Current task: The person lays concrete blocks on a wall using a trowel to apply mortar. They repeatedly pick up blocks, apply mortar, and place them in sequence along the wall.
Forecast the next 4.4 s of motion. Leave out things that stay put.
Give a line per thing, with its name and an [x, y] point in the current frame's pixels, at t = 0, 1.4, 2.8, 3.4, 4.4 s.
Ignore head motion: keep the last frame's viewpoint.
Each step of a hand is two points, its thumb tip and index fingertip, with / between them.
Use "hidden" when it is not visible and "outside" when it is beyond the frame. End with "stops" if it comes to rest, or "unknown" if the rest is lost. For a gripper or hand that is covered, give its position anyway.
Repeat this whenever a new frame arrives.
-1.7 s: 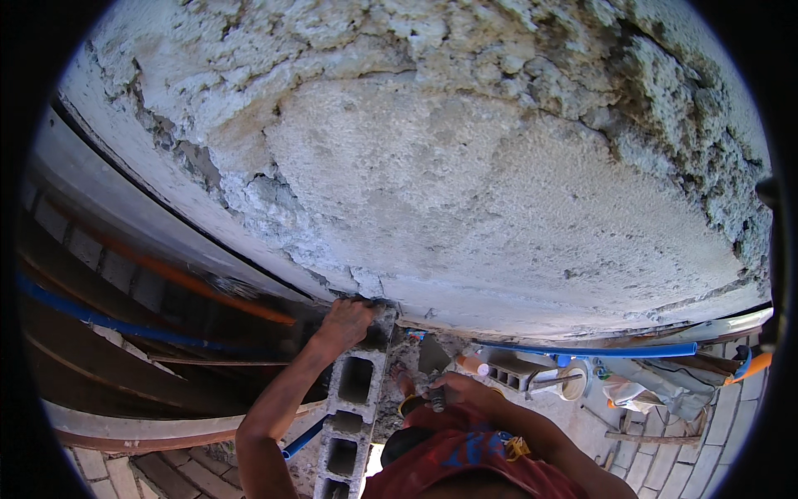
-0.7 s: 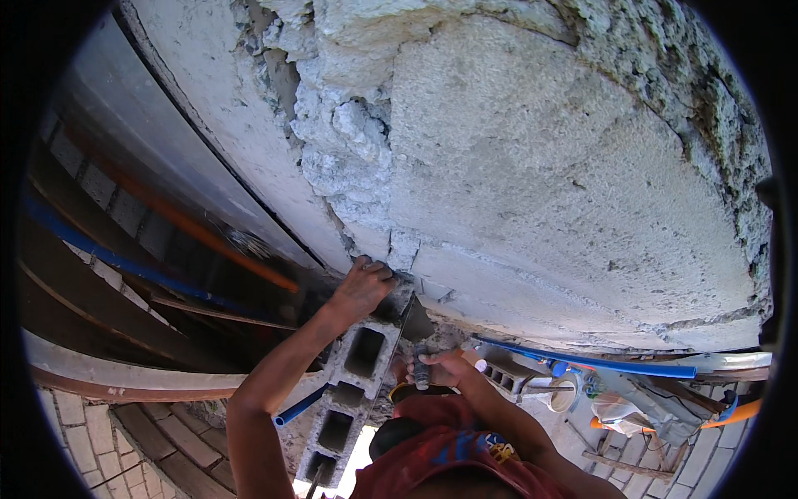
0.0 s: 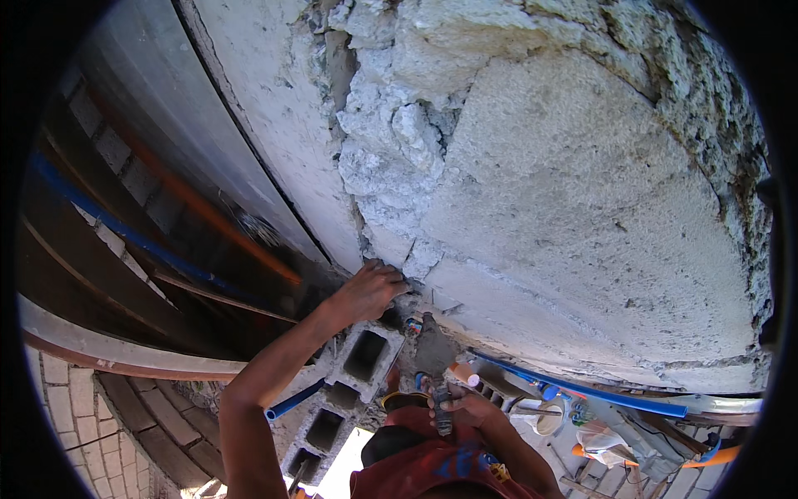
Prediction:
pointed metal masonry trowel: [435, 362] [488, 360] [417, 325] [412, 360] [562, 316]
left hand: [385, 303]/[400, 290] [390, 305]/[405, 288] [384, 305]/[390, 283] [382, 290]/[384, 274] [376, 288]/[381, 268]
right hand: [445, 406]/[434, 391] [533, 425]/[502, 411] [406, 347]/[408, 339] [403, 398]/[404, 381] [452, 342]/[467, 315]

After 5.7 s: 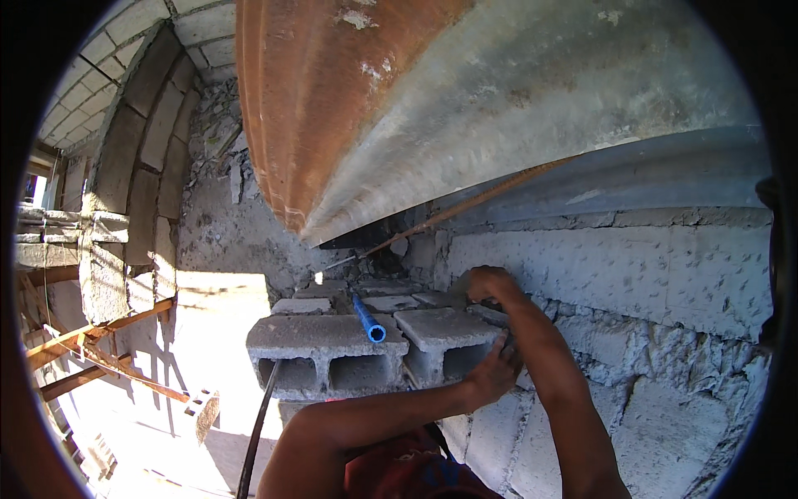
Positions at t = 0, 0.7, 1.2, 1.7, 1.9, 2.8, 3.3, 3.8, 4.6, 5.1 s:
pointed metal masonry trowel: [459, 294] [456, 293] [424, 293] [488, 327] [540, 378] [547, 420] [524, 461] [524, 484] [374, 416] [329, 358]
left hand: [506, 386]/[518, 360] [503, 383]/[519, 355] [497, 386]/[517, 356] [490, 383]/[511, 358] [483, 383]/[507, 356] [476, 376]/[505, 350] [534, 357]/[549, 336] [373, 469]/[360, 472] [258, 481]/[243, 481] [222, 479]/[223, 479]
right hand: [475, 298]/[480, 294] [478, 298]/[481, 293] [456, 301]/[456, 293] [532, 371]/[517, 340] [548, 450]/[561, 416] [505, 455]/[530, 447] [495, 448]/[507, 448] [479, 476]/[489, 475] [364, 421]/[368, 415] [304, 379]/[311, 375]

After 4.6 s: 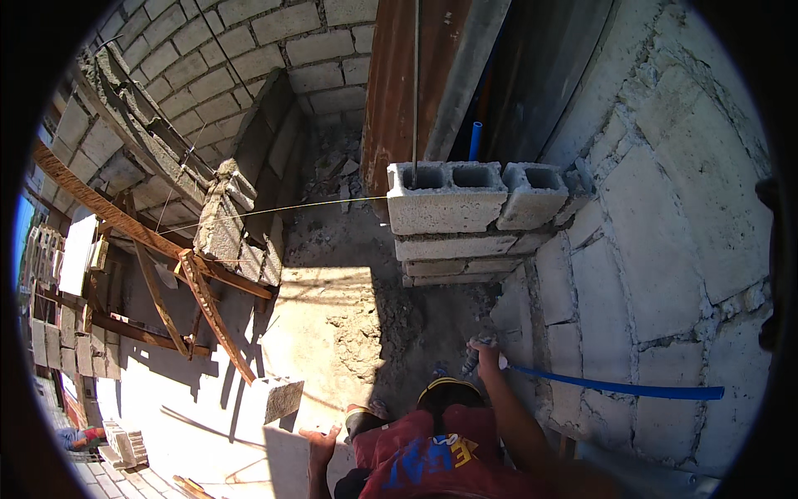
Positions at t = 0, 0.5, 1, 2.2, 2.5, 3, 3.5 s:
pointed metal masonry trowel: [483, 334] [439, 276] [400, 265] [534, 186] [461, 292] [444, 312] [406, 350]
left hand: [332, 431]/[312, 430] [281, 446]/[282, 449] [288, 420]/[289, 423] [384, 388]/[369, 391] [378, 386]/[390, 393] [376, 381]/[371, 377] [370, 371]/[368, 369]
right hand: [472, 342]/[476, 336] [414, 301]/[420, 300] [420, 281]/[415, 271] [559, 218]/[553, 217] [481, 313]/[483, 312] [438, 329]/[446, 329] [417, 364]/[420, 355]

